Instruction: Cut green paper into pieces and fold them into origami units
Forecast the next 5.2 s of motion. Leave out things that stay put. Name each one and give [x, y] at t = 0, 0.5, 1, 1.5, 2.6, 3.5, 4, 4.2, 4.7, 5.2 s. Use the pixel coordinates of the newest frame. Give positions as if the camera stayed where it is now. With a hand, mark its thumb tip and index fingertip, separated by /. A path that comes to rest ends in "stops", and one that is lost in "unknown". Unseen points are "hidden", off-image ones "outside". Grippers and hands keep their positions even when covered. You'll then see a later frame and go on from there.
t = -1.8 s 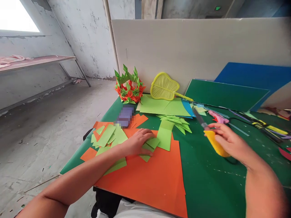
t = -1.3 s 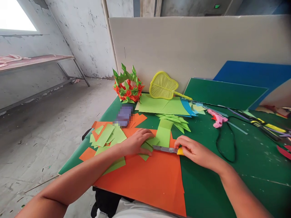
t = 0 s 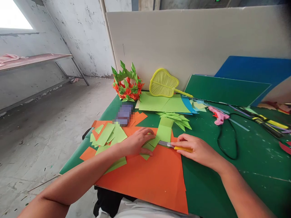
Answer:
yellow utility knife: [181, 148] [182, 149] [181, 148] [178, 146] [174, 138] [197, 147] [202, 148] stops
green paper strip: [150, 147] [150, 146] [150, 147] [150, 147] [150, 146] [149, 147] [144, 155] [144, 155] [141, 157] [141, 157]
green paper strip: [165, 131] [165, 131] [165, 131] [165, 131] [165, 131] [165, 131] [164, 133] [164, 133] [163, 136] [162, 149]
left hand: [153, 156]/[157, 139] [155, 157]/[152, 147] [154, 157]/[146, 151] [152, 156]/[146, 151] [152, 157]/[151, 148] [153, 157]/[155, 131] [148, 165]/[160, 141] [147, 160]/[161, 142] [154, 132]/[157, 127] [159, 138]/[153, 130]
right hand: [178, 149]/[170, 145] [176, 149]/[169, 146] [178, 148]/[171, 146] [173, 145]/[167, 143] [173, 139]/[167, 134] [185, 135]/[180, 129] [168, 141]/[164, 129] [169, 140]/[164, 133] [172, 143]/[163, 136] [175, 135]/[166, 128]

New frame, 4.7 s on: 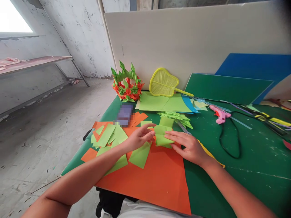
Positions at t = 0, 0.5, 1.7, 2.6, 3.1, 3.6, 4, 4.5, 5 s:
yellow utility knife: [203, 147] [203, 147] [203, 147] [203, 147] [203, 147] [203, 147] [201, 146] [199, 145] [189, 150]
green paper strip: [164, 136] [163, 149] [163, 157] [164, 160] [163, 162] [163, 159] [155, 153] stops
left hand: [155, 133]/[157, 127] [160, 138]/[154, 130] [162, 144]/[161, 138] [163, 147]/[161, 148] [163, 148]/[162, 149] [162, 145]/[159, 143] [154, 138]/[151, 140] [158, 150]/[160, 139] [156, 140]/[160, 139]
right hand: [173, 143]/[163, 136] [175, 135]/[167, 128] [164, 146]/[164, 143] [165, 147]/[166, 151] [166, 148]/[168, 152] [168, 144]/[170, 149] [181, 136]/[183, 139] [189, 138]/[191, 134] [182, 154]/[181, 152]

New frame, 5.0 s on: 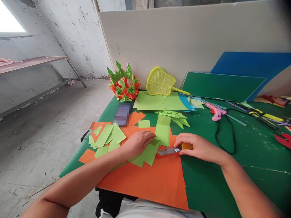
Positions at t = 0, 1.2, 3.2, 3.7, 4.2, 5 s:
yellow utility knife: [185, 147] [182, 144] [175, 136] [187, 137] [194, 142] [194, 142]
green paper strip: [151, 151] [152, 151] hidden [151, 152] [151, 151] [143, 163]
left hand: [153, 138]/[157, 138] [156, 151]/[149, 152] unknown
right hand: [179, 151]/[177, 150] [173, 147]/[168, 146] [167, 138]/[162, 136] [179, 134]/[175, 129] [166, 152]/[158, 150] [158, 156]/[150, 143]

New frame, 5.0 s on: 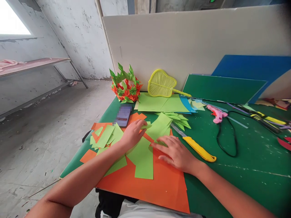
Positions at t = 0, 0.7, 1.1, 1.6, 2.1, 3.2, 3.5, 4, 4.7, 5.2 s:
green paper strip: [159, 128] [162, 134] [164, 139] [167, 144] [164, 148] [167, 147] [166, 147] [168, 144] [169, 151] [169, 152]
left hand: [145, 129]/[146, 126] [149, 131]/[150, 129] [157, 150]/[160, 138] [154, 157]/[161, 134] [155, 155]/[163, 144] [160, 150]/[161, 143] [161, 143]/[162, 132] [167, 136]/[166, 128] [168, 139]/[166, 139] [168, 139]/[166, 140]
right hand: [159, 157]/[152, 144] [163, 152]/[159, 139] [166, 148]/[162, 145] [172, 144]/[167, 137] [176, 135]/[171, 124] [170, 139]/[167, 132] [171, 140]/[168, 128] [172, 135]/[170, 130] [170, 138]/[169, 141] [170, 139]/[170, 142]

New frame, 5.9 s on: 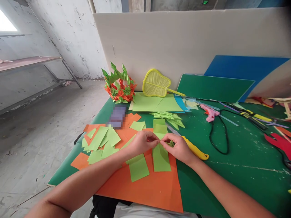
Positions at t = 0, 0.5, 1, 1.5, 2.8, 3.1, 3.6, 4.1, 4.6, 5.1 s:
yellow utility knife: [190, 144] [190, 144] [190, 144] [190, 144] [181, 145] [181, 143] [180, 141] [180, 139] stops
green paper strip: [161, 156] [156, 149] [159, 153] [158, 150] [154, 148] stops
left hand: [159, 142]/[159, 144] [155, 134]/[153, 137] [153, 140]/[154, 141] [155, 142]/[157, 140] [155, 156]/[156, 135] [156, 157]/[158, 138] [157, 155]/[159, 150] stops
right hand: [162, 141]/[163, 145] [175, 133]/[177, 138] [164, 140]/[167, 145] [164, 137]/[166, 140] [179, 149]/[174, 145] [176, 146]/[172, 143] [173, 143]/[170, 141] [174, 141]/[170, 139] [171, 141]/[168, 139] [171, 140]/[167, 138]

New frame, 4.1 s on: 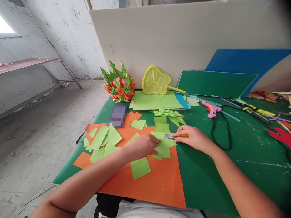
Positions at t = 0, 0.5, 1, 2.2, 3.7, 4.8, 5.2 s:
yellow utility knife: [181, 136] [181, 137] [179, 137] [174, 133] [189, 134] stops
green paper strip: [158, 146] [158, 146] [157, 146] [157, 146] [133, 147] [133, 147] hidden
green paper strip: [165, 150] [165, 150] [165, 150] [165, 150] [163, 144] [163, 144] [162, 147]
left hand: [159, 154]/[162, 147] [159, 154]/[163, 147] [158, 154]/[162, 146] [157, 155]/[162, 147] [143, 129]/[141, 132] [152, 134]/[157, 124] [149, 137]/[158, 138]
right hand: [175, 139]/[172, 136] [173, 138]/[169, 136] [172, 137]/[169, 135] [170, 134]/[166, 131] [166, 141]/[161, 127] [165, 137]/[164, 120] [165, 137]/[162, 131]

